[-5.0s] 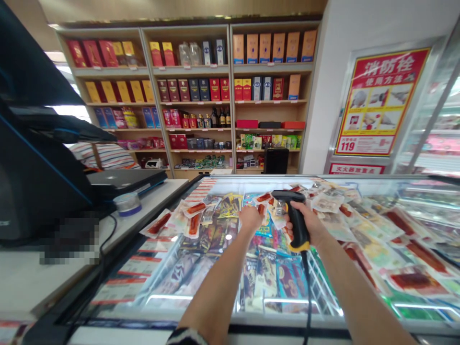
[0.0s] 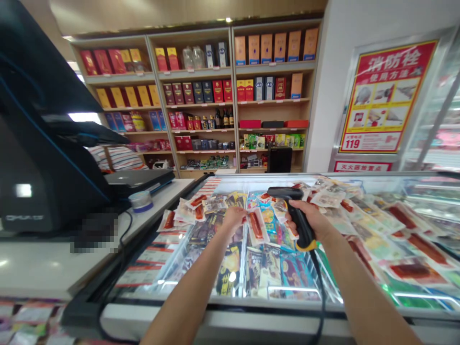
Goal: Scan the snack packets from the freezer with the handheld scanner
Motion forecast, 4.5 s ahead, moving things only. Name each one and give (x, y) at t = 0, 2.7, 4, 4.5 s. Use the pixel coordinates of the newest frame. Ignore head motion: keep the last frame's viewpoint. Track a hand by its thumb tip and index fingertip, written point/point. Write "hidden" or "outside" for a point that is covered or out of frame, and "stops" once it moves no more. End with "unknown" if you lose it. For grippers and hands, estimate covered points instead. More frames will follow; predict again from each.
black and yellow barcode scanner: (297, 215) (306, 222) (311, 212) (315, 212)
red sausage snack packet: (257, 226) (221, 207) stops
clear packet of dark snack: hidden (253, 203) (215, 198) hidden
left hand: (248, 210)/(248, 211) (247, 200)/(247, 199) (220, 204)/(218, 196) (277, 206)/(272, 207)
right hand: (290, 203)/(288, 213) (299, 210)/(296, 221) (307, 201)/(301, 207) (312, 200)/(305, 204)

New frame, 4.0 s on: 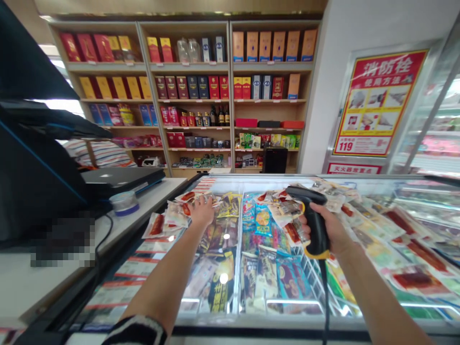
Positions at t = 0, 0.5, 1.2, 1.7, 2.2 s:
black and yellow barcode scanner: (315, 218) (319, 218) (299, 230) (302, 230) (294, 232)
clear packet of pale snack: hidden hidden (247, 213) (242, 212) (237, 215)
left hand: (214, 206)/(212, 198) (275, 209)/(270, 210) (240, 220)/(242, 209) (235, 220)/(237, 211) (229, 220)/(230, 213)
right hand: (310, 206)/(304, 212) (315, 205)/(308, 209) (294, 214)/(289, 225) (295, 214)/(292, 226) (287, 215)/(282, 226)

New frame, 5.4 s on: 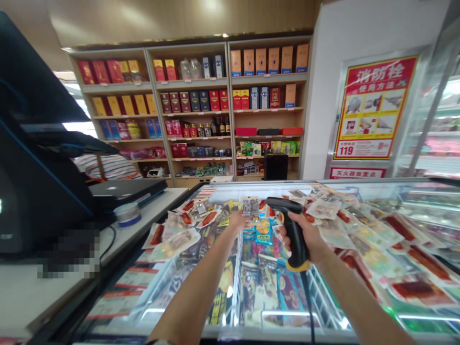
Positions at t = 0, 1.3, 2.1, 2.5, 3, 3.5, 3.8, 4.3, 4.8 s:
black and yellow barcode scanner: (294, 230) (297, 227) (314, 221) (297, 233) (287, 243) (289, 241) (288, 242) (307, 227) (323, 226)
clear packet of dark snack: (250, 207) (207, 211) (197, 217) (197, 217) (197, 217) (197, 217) (197, 217) hidden hidden
red sausage snack packet: hidden (260, 207) (271, 205) (246, 206) (245, 216) (246, 217) (242, 215) (189, 210) (189, 205)
left hand: (251, 215)/(250, 214) (206, 213)/(205, 214) (271, 210)/(267, 209) (243, 218)/(244, 208) (236, 220)/(238, 209) (240, 217)/(240, 215) (235, 215)/(235, 212) (186, 210)/(182, 206) (253, 209)/(249, 202)
right hand: (289, 214)/(282, 224) (293, 213)/(290, 226) (309, 207)/(304, 213) (289, 218)/(287, 228) (277, 227)/(278, 243) (279, 224)/(278, 242) (280, 224)/(279, 238) (300, 214)/(297, 223) (315, 213)/(315, 221)

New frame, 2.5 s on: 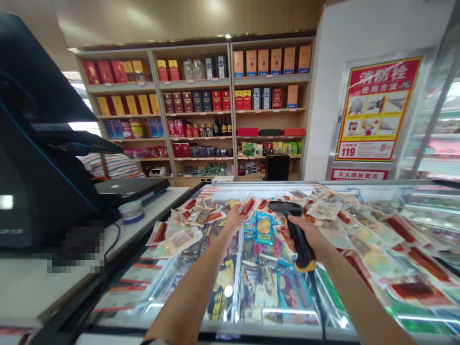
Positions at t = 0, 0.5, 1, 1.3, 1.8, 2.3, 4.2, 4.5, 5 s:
black and yellow barcode scanner: (297, 233) (287, 242) (289, 240) (288, 242) (307, 227) (322, 226) (315, 236) (339, 246) (329, 251)
red sausage snack packet: (247, 206) (246, 215) (247, 216) (243, 215) (191, 209) (191, 204) hidden hidden hidden
red sausage snack packet: (263, 204) (263, 204) (263, 204) (263, 204) (263, 204) (263, 204) hidden (197, 219) (197, 219)
left hand: (244, 218)/(245, 207) (237, 219)/(239, 209) (241, 216)/(241, 214) (236, 214)/(236, 212) (189, 208)/(184, 205) (254, 209)/(250, 202) unknown
right hand: (289, 218)/(288, 228) (278, 227)/(278, 242) (279, 223)/(278, 241) (281, 224)/(279, 237) (300, 214)/(297, 223) (316, 213)/(315, 221) (309, 223)/(308, 231) (330, 230)/(330, 239) (320, 234)/(319, 245)

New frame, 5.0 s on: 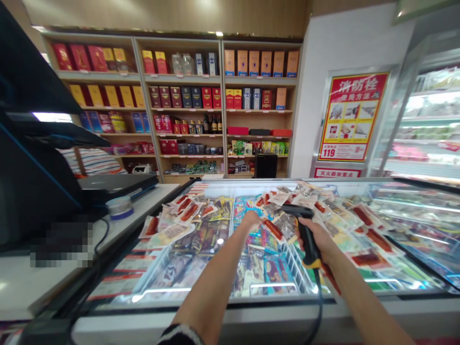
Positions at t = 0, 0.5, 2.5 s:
black and yellow barcode scanner: (305, 233) (272, 234) (307, 227)
red sausage snack packet: (272, 229) hidden (154, 250)
right hand: (299, 219)/(298, 229) (268, 219)/(264, 230) (303, 216)/(302, 221)

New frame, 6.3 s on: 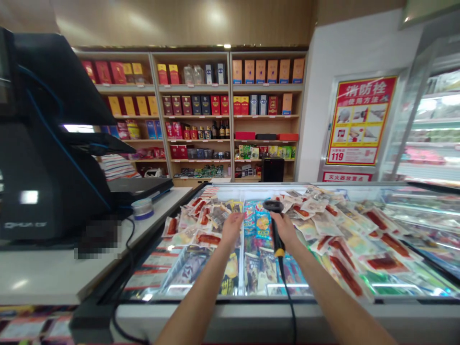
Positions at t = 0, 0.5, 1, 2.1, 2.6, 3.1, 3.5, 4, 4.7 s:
black and yellow barcode scanner: (276, 225) (238, 227) (231, 223) (231, 228) (213, 221) (198, 223) (205, 227) (210, 229) (210, 230)
white-backed snack packet: hidden hidden (282, 204) (276, 202) (273, 208) (227, 217) hidden hidden hidden
red sausage snack packet: hidden hidden hidden (265, 201) (265, 201) (265, 201) (263, 202) (261, 210) (262, 205)
left hand: (243, 213)/(243, 214) (234, 212)/(241, 218) (226, 210)/(238, 220) (232, 217)/(237, 230) (218, 210)/(220, 221) (203, 211)/(208, 220) (208, 213)/(211, 226) (215, 218)/(216, 233) (214, 220)/(217, 231)

